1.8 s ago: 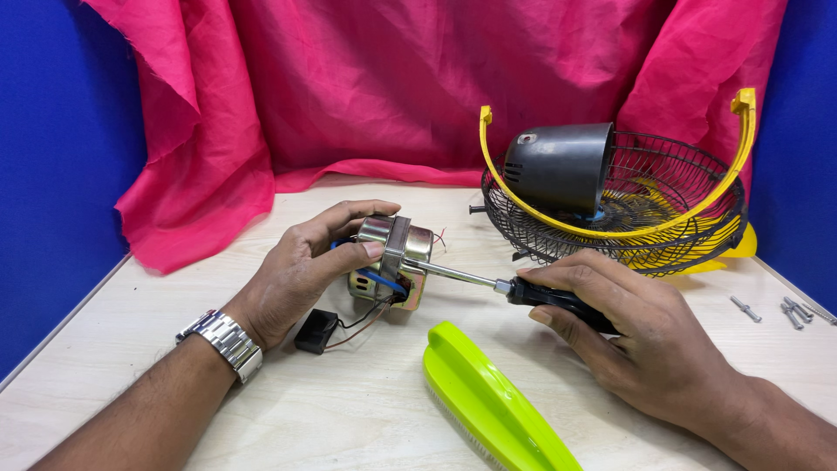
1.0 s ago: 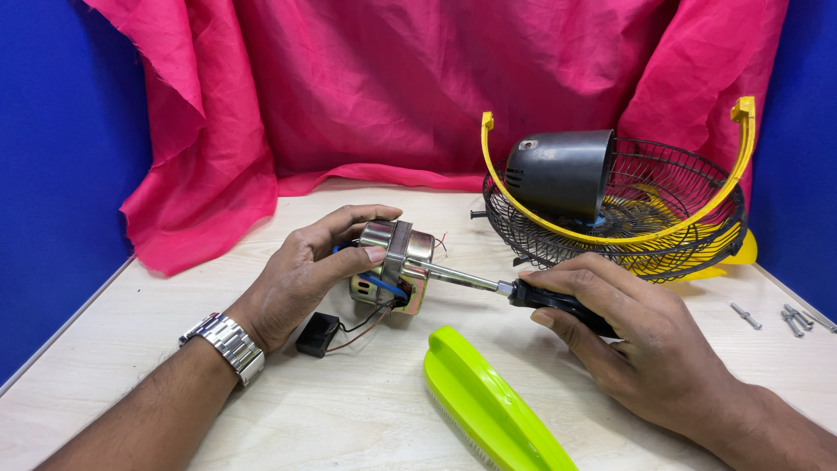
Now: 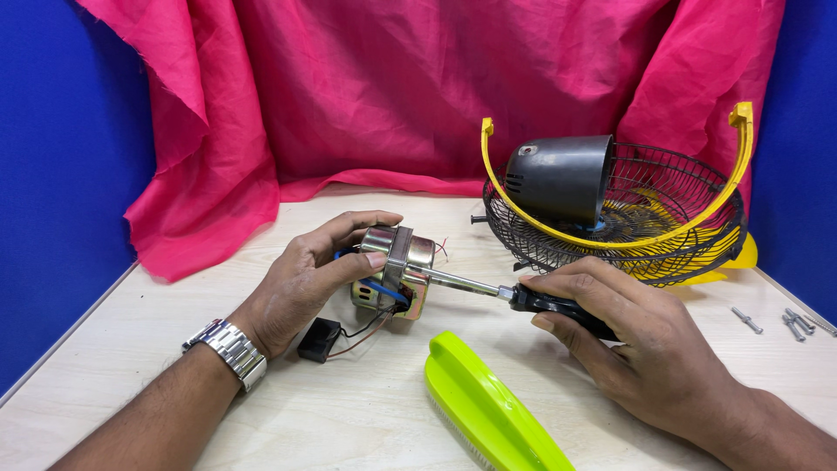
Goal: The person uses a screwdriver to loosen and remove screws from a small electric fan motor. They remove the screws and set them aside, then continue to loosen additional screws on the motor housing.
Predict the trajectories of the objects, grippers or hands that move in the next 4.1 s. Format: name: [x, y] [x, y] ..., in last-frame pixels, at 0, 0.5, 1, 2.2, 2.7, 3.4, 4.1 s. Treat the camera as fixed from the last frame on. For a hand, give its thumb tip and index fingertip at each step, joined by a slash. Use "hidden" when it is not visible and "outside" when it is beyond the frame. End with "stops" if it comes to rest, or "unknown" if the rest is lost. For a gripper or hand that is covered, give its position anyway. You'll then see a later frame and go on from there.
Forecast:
black-handled screwdriver: [519, 297] [519, 298] [520, 298] [529, 321] [532, 318] [535, 336] [530, 346]
small metal fan motor with wires and capacitor: [392, 272] [392, 272] [394, 272] [396, 285] stops
left hand: [379, 260]/[398, 222] [378, 260]/[399, 221] [381, 260]/[400, 222] [384, 274]/[404, 234] stops
right hand: [543, 331]/[531, 285] [541, 330]/[528, 286] [541, 331]/[531, 285] [556, 353]/[554, 308] [556, 350]/[550, 304] [572, 340]/[574, 356] [562, 357]/[556, 347]

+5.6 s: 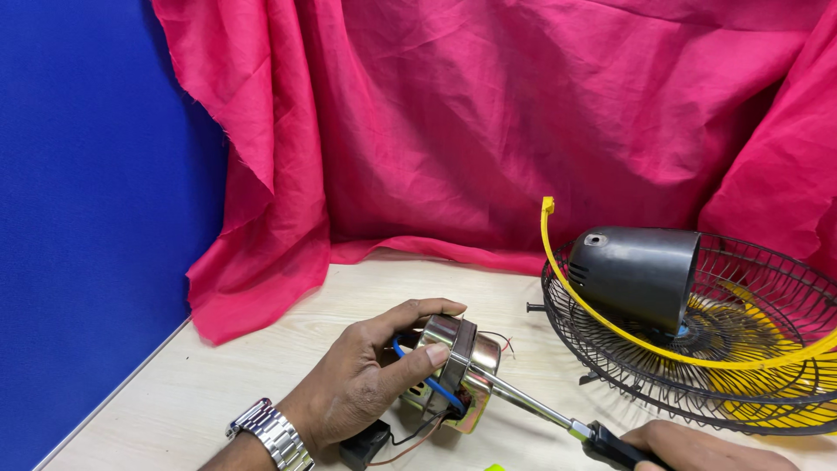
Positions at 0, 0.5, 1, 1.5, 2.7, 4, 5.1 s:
left hand: [448, 353]/[466, 313] [437, 347]/[458, 320] [445, 356]/[462, 322] [447, 352]/[464, 321] [434, 366]/[459, 321] [421, 342]/[451, 324] [426, 359]/[445, 327]
right hand: [639, 460]/[628, 446] [644, 458]/[627, 420] [635, 454]/[619, 453] outside/[628, 438] outside/[637, 451] outside/[620, 426] outside/[610, 444]

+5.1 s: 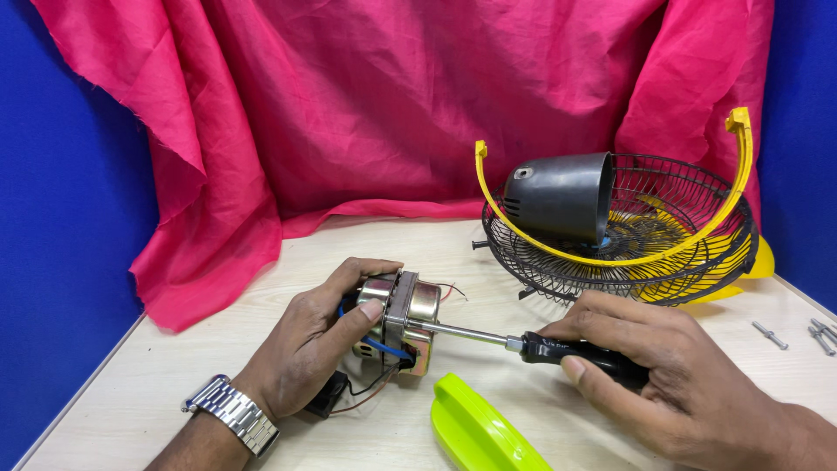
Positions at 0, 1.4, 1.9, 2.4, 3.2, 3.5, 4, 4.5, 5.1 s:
black-handled screwdriver: [530, 347] [524, 354] [522, 357] [522, 363] [521, 370] [523, 366] [525, 361] [525, 360] [530, 355]
right hand: [573, 373]/[548, 346] [561, 395]/[552, 355] [566, 388]/[558, 363] [565, 408]/[573, 373] [555, 409]/[567, 384] [553, 407]/[569, 368] [561, 379]/[568, 374] [563, 398]/[571, 369] [562, 379]/[565, 371]

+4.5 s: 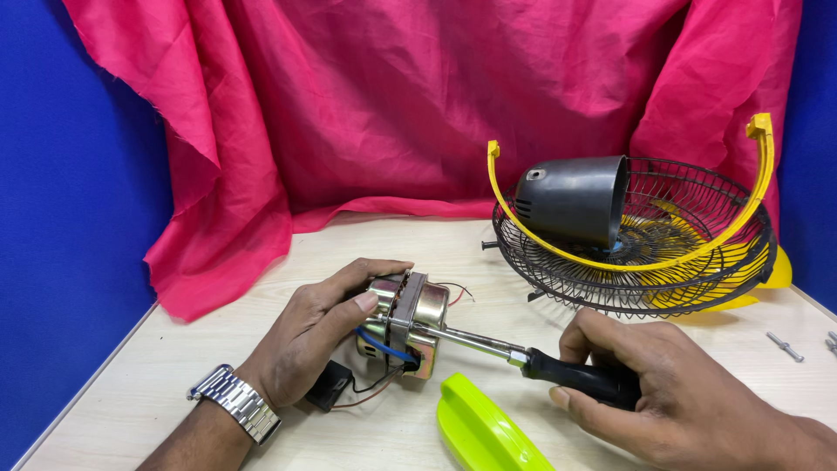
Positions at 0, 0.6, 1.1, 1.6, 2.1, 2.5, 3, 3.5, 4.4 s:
left hand: [373, 300]/[408, 267] [382, 303]/[402, 273] [380, 303]/[407, 269] [382, 305]/[412, 266] [378, 317]/[408, 269] [366, 295]/[407, 269] [373, 303]/[408, 267] [370, 291]/[406, 268] [379, 299]/[407, 270]
right hand: [569, 401]/[577, 372] [569, 382]/[572, 374] [562, 395]/[567, 362] [564, 393]/[547, 362] [567, 391]/[557, 366] [565, 390]/[557, 368] [565, 389]/[559, 365] [563, 387]/[558, 365] [569, 393]/[562, 373]

